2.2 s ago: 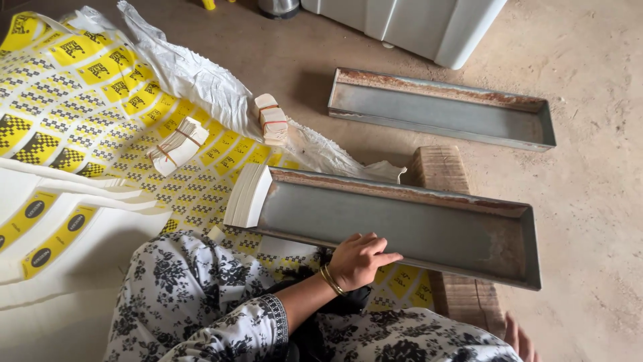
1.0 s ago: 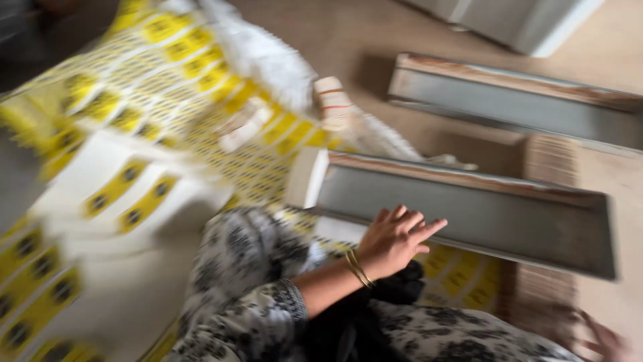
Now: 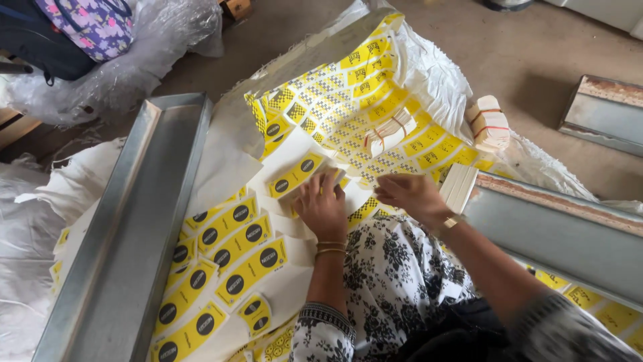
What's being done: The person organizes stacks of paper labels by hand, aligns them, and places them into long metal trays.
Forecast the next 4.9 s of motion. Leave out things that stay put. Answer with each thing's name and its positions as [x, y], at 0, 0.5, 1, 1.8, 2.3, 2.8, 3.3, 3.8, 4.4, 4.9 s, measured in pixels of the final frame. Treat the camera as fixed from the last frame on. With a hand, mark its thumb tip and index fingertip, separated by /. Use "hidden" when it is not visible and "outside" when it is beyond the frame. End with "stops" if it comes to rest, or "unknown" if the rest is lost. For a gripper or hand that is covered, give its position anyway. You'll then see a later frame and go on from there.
thick stack of yellow paper labels: [304, 181] [313, 180] [323, 184] [324, 176] [323, 173] [310, 160] [313, 160] [315, 156] [311, 158] [316, 153]
left hand: [335, 188]/[329, 171] [313, 188]/[315, 166] [318, 189]/[317, 168] [324, 163]/[326, 156] [314, 147]/[322, 121] [308, 146]/[307, 118] [300, 146]/[309, 124] [302, 147]/[310, 121] [286, 127]/[273, 103] [306, 133]/[267, 102]
right hand: [383, 181]/[379, 179] [331, 181]/[330, 187] [348, 175]/[348, 188] [341, 168]/[334, 167] [324, 165]/[326, 168] [319, 169]/[326, 173] [311, 170]/[337, 166] [316, 171]/[339, 165] [323, 172]/[336, 157] [338, 157]/[344, 161]

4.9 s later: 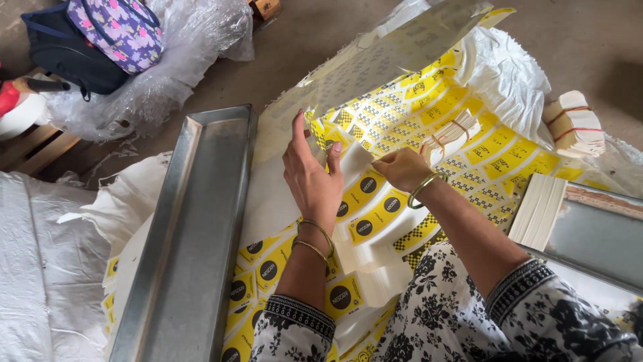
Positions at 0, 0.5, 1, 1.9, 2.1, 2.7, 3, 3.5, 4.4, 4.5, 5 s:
thick stack of yellow paper labels: [347, 161] [315, 151] [322, 139] [318, 148] [318, 149] [310, 158] [309, 158] [311, 147] [319, 145] [386, 74] [516, 277]
yellow checkered printed sheet: [402, 116] [400, 107] [402, 103] [404, 102] [406, 99] [395, 130] stops
left hand: [342, 146]/[296, 113] [268, 150]/[275, 135] [359, 179]/[317, 128] [330, 185]/[300, 103] [310, 143]/[278, 100] [279, 140]/[277, 137] [270, 148]/[262, 143] [269, 151]/[263, 146] [252, 173]/[248, 172] [251, 174]/[248, 172] [329, 180]/[336, 164]
right hand: [373, 166]/[379, 168] [351, 134]/[351, 129] [313, 116]/[302, 95] [339, 102]/[325, 137] [324, 92]/[320, 128] [303, 106]/[321, 121] [299, 111]/[331, 119] [292, 102]/[330, 109] [327, 99]/[353, 100] [356, 86]/[379, 88] [533, 228]/[540, 200]

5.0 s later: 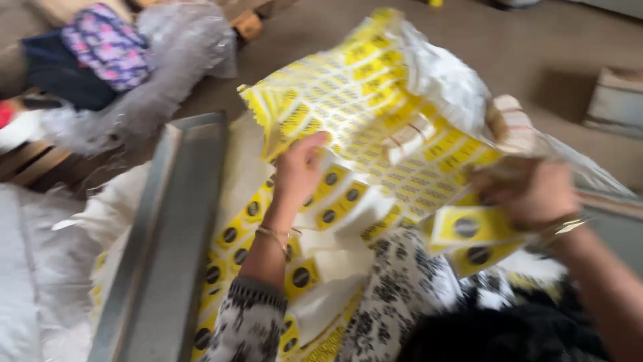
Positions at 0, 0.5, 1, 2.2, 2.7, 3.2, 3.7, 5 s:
thick stack of yellow paper labels: [474, 236] [433, 289] [430, 286] [437, 299] [453, 303] [444, 285] [421, 282] [453, 286]
left hand: [317, 155]/[322, 142] [407, 280]/[405, 251] [433, 304]/[429, 262] [435, 278]/[421, 272] [459, 291]/[447, 267] [408, 308]/[384, 260] [364, 289]/[372, 257] [427, 300]/[425, 249]
right hand: [486, 194]/[491, 171] [435, 213]/[438, 206] [444, 289]/[462, 285] [474, 290]/[462, 272] [493, 291]/[460, 274] [435, 315]/[451, 238] [429, 309]/[429, 246] [450, 319]/[465, 239]

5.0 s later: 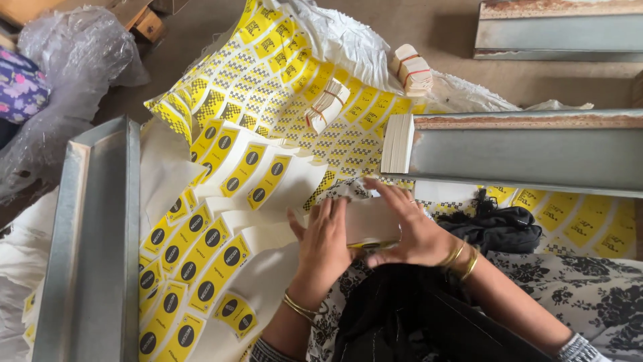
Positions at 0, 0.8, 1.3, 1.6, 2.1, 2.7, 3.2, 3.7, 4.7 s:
thick stack of yellow paper labels: [370, 223] [344, 222] [350, 219] [348, 219] [350, 223] [345, 226] [369, 218] [362, 220] [445, 145]
left hand: [356, 244]/[342, 198] [308, 240]/[295, 196] [285, 241]/[300, 202] [294, 238]/[311, 199] [293, 224]/[295, 186] [294, 209]/[296, 184] [356, 245]/[345, 188] [347, 237]/[346, 190] [387, 141]/[386, 107]
right hand: [367, 252]/[368, 177] [358, 248]/[355, 192] [359, 248]/[355, 186] [357, 247]/[355, 186] [349, 250]/[355, 190] [345, 250]/[352, 194] [427, 187]/[412, 162] [362, 248]/[365, 189] [433, 146]/[469, 143]

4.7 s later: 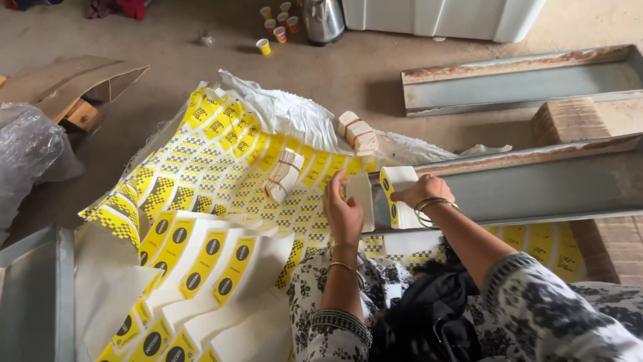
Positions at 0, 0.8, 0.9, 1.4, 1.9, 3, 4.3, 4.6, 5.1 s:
thick stack of yellow paper labels: [401, 196] [377, 194] [379, 195] [381, 190] stops
thin stack of yellow paper labels: [168, 241] [168, 241] [168, 241] [168, 241] [168, 241] [168, 241] [168, 241] [168, 241] [176, 220]
left hand: [349, 201]/[343, 171] [389, 211]/[360, 179] [392, 210]/[360, 177] [395, 221]/[389, 180] [391, 210]/[380, 177] [380, 222]/[385, 181] [254, 229]/[239, 215] [214, 229]/[203, 210] [223, 214]/[215, 213]
right hand: [391, 199]/[421, 191] [440, 173]/[414, 181] [443, 164]/[404, 173] [518, 148]/[440, 127] [465, 155]/[456, 188] [444, 173]/[440, 194] [422, 181]/[419, 197] [406, 189]/[406, 204] [398, 187]/[400, 199]

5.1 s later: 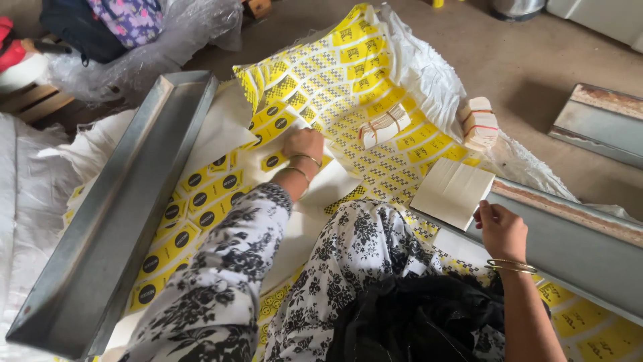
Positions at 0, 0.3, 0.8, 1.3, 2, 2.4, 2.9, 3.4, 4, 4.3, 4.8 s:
thin stack of yellow paper labels: [273, 126] [275, 121] [277, 125] [289, 145] [332, 148] [368, 180] [338, 239] [352, 237] [501, 212] [479, 196] [483, 195]
left hand: [308, 142]/[303, 138] [294, 135]/[291, 136] [295, 138]/[288, 142] [278, 136]/[292, 112] [269, 129]/[282, 118] [360, 194]/[378, 169] [325, 244]/[329, 225] [337, 234]/[337, 215] [467, 201]/[474, 177] [464, 220]/[471, 183] [469, 228]/[480, 190]
right hand: [481, 201]/[476, 214] [485, 204]/[478, 219] [301, 136]/[299, 139] [293, 149]/[304, 160] [348, 152]/[348, 152] [381, 187]/[385, 158] [367, 255]/[367, 238] [373, 259]/[369, 232] [499, 214]/[513, 217] [478, 198]/[478, 200] [481, 199]/[487, 188]

